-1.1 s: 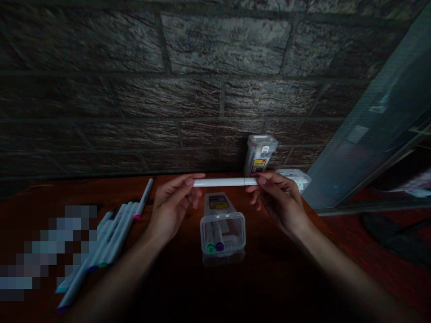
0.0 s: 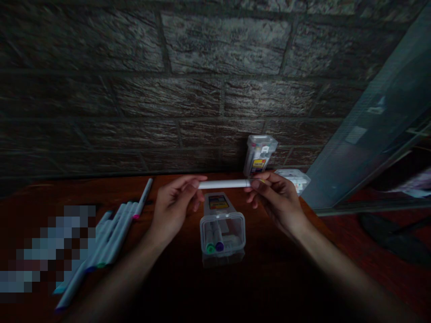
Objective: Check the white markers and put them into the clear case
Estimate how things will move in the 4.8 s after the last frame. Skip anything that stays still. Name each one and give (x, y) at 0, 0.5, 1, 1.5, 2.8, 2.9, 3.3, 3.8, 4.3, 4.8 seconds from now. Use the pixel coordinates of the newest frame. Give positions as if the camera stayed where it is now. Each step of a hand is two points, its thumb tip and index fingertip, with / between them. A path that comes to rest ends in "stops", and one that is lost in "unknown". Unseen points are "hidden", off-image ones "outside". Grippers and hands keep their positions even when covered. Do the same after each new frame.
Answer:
left hand: (200, 180)/(207, 179) (213, 191)/(211, 186) (212, 190)/(210, 186) (201, 183)/(203, 179) (207, 187)/(205, 183) (209, 189)/(205, 185) (211, 191)/(207, 187) (209, 188)/(210, 185) (197, 180)/(203, 178) (193, 179)/(202, 177)
right hand: (253, 182)/(253, 183) (244, 190)/(248, 184) (245, 188)/(248, 187) (252, 181)/(252, 179) (249, 185)/(250, 181) (245, 188)/(248, 184) (242, 192)/(248, 189) (246, 185)/(247, 184) (256, 178)/(252, 181) (259, 176)/(255, 184)

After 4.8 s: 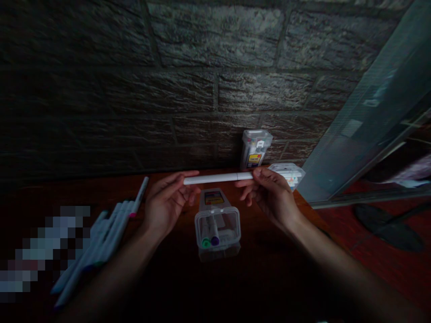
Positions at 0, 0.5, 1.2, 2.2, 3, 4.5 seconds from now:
white marker with yellow ends: (219, 178) (224, 178) (222, 186) (222, 177) (221, 177) (222, 185)
left hand: (188, 176)/(197, 173) (196, 179)/(201, 174) (208, 188)/(205, 184) (193, 175)/(199, 172) (189, 174)/(199, 172) (207, 185)/(204, 183)
right hand: (253, 170)/(250, 178) (252, 168)/(248, 179) (237, 185)/(243, 183) (251, 170)/(246, 174) (252, 169)/(245, 171) (237, 183)/(240, 182)

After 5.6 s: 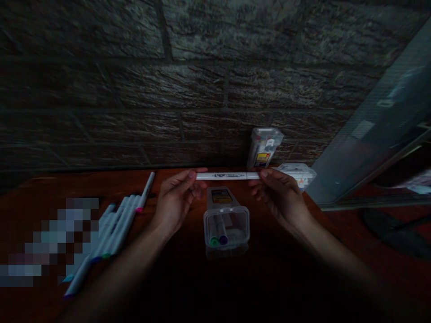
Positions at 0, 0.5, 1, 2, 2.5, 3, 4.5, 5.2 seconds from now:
white marker with yellow ends: (228, 176) (228, 176) (229, 175) (228, 174) (227, 175) (228, 177) (228, 181) (240, 172)
left hand: (200, 172)/(206, 169) (199, 172)/(206, 169) (198, 172)/(205, 169) (194, 172)/(202, 170) (196, 175)/(204, 169) (198, 172)/(205, 169) (212, 181)/(208, 174) (240, 172)/(246, 152)
right hand: (261, 172)/(257, 175) (262, 172)/(257, 175) (263, 171)/(257, 174) (265, 168)/(256, 172) (260, 174)/(254, 169) (262, 171)/(256, 174) (248, 182)/(247, 183) (245, 186)/(243, 177)

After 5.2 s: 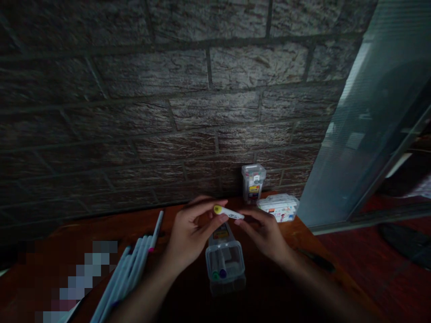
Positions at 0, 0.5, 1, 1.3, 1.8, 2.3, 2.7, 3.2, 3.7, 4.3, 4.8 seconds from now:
white marker with yellow ends: (230, 213) (208, 196) (212, 201) (207, 201) (201, 194) (211, 204) (206, 190) (223, 201) (220, 212) (214, 216) (214, 216)
left hand: (226, 216)/(228, 202) (204, 201)/(203, 189) (211, 202)/(212, 191) (206, 203)/(207, 192) (197, 196)/(195, 185) (206, 209)/(210, 198) (191, 195)/(190, 184) (208, 206)/(213, 202) (217, 209)/(223, 205) (211, 206)/(217, 202) (214, 210)/(221, 205)
right hand: (237, 222)/(234, 214) (217, 202)/(213, 194) (211, 200)/(204, 194) (211, 203)/(205, 197) (213, 202)/(208, 197) (217, 202)/(211, 196) (226, 195)/(220, 190) (225, 204)/(220, 198) (218, 213)/(218, 208) (214, 218)/(210, 209) (214, 214)/(213, 210)

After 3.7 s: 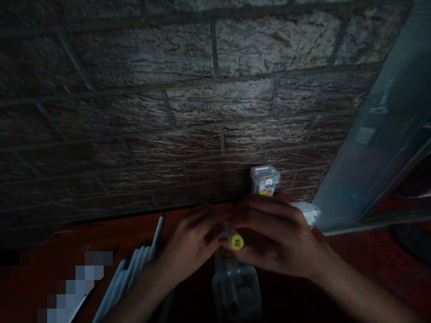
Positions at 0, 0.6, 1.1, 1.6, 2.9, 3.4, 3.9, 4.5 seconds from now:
white marker with yellow ends: (231, 233) (223, 239) (224, 240) (225, 240) (243, 220) (256, 241) (278, 284) outside
left hand: (226, 226)/(232, 220) (218, 222)/(226, 218) (222, 227)/(231, 222) (224, 227)/(230, 220) (217, 220)/(218, 213) (229, 246)/(233, 238) (229, 274)/(237, 270) (231, 263)/(238, 255)
right hand: (229, 238)/(229, 232) (224, 247)/(220, 236) (226, 244)/(223, 239) (227, 245)/(223, 239) (263, 232)/(256, 225) (304, 247)/(297, 252) (348, 318)/(341, 319) outside

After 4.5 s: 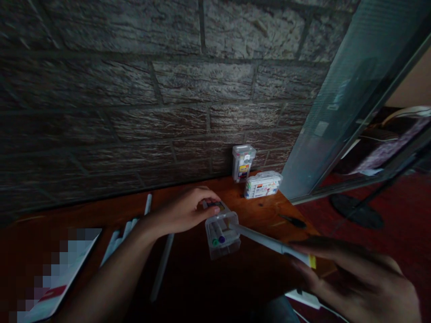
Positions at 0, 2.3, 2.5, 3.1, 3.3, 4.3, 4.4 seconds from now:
white marker with yellow ends: (271, 243) hidden hidden (227, 232) stops
left hand: (219, 210)/(224, 206) (219, 221)/(220, 224) unknown
right hand: (300, 260)/(295, 251) (249, 242)/(219, 226) (240, 239)/(216, 226) (237, 171)/(232, 177) (235, 180)/(230, 184) (231, 190)/(227, 195) (231, 190)/(227, 195)

